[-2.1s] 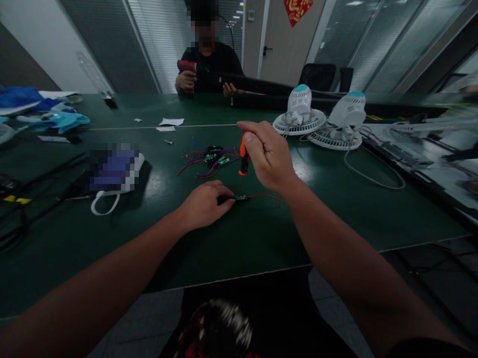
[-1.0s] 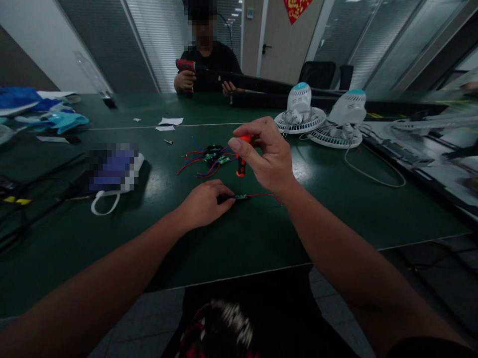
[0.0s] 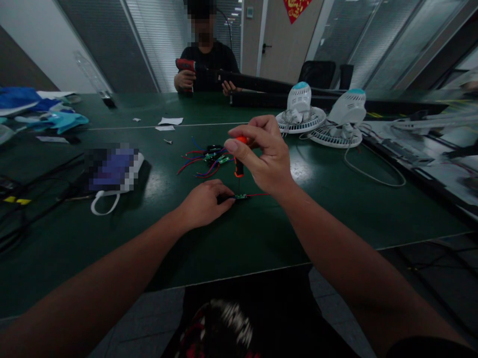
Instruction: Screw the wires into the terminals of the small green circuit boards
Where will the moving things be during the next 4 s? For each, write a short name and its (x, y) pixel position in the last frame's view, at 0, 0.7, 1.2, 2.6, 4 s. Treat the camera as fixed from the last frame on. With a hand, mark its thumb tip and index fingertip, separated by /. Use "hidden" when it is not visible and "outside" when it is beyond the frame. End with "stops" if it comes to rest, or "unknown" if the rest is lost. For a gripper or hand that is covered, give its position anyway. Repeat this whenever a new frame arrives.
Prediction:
right hand: (229, 145)/(228, 136) (240, 141)/(229, 131) (234, 143)/(229, 132) stops

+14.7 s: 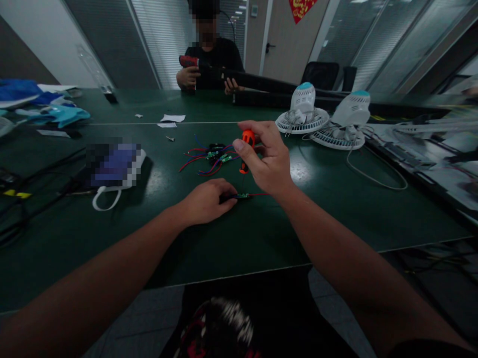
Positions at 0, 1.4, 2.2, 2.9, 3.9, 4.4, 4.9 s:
right hand: (237, 145)/(237, 128) (243, 142)/(241, 123) (242, 139)/(241, 126) (243, 142)/(241, 127) (239, 144)/(239, 128) (236, 149)/(239, 126) (241, 149)/(248, 123)

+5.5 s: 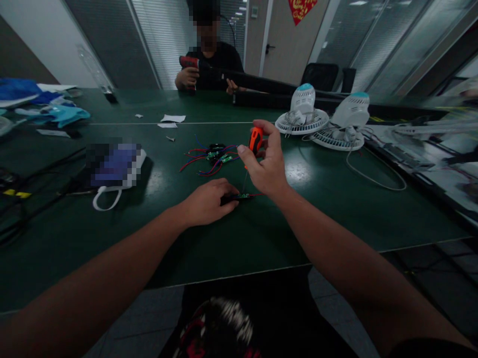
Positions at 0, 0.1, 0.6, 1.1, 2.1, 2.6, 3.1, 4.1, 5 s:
orange and black screwdriver: (250, 159) (250, 159) (250, 159) (247, 160) (247, 159) (247, 159) (247, 159) (249, 169) (259, 153)
small green circuit board with wires: (243, 196) (244, 196) (244, 195) (244, 196) (244, 196) (243, 197) (244, 196) (257, 209) (242, 193)
right hand: (243, 150)/(252, 124) (242, 150)/(251, 124) (239, 154)/(249, 123) (237, 159)/(245, 121) (238, 159)/(245, 120) (235, 161)/(246, 118) (234, 162)/(245, 119) (236, 164)/(236, 143) (258, 131)/(271, 107)

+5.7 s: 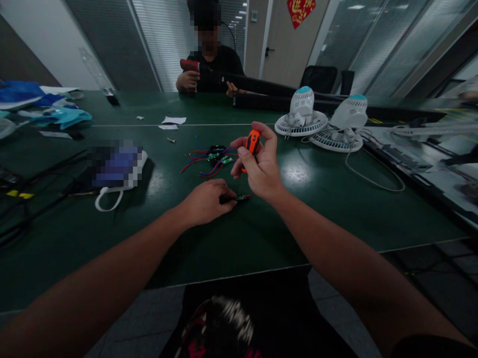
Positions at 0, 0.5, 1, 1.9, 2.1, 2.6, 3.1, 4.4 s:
right hand: (241, 148)/(248, 127) (241, 150)/(251, 129) (240, 151)/(249, 128) (244, 146)/(240, 128) (247, 144)/(238, 136) (236, 148)/(238, 130) (244, 145)/(244, 134) (237, 145)/(238, 135)

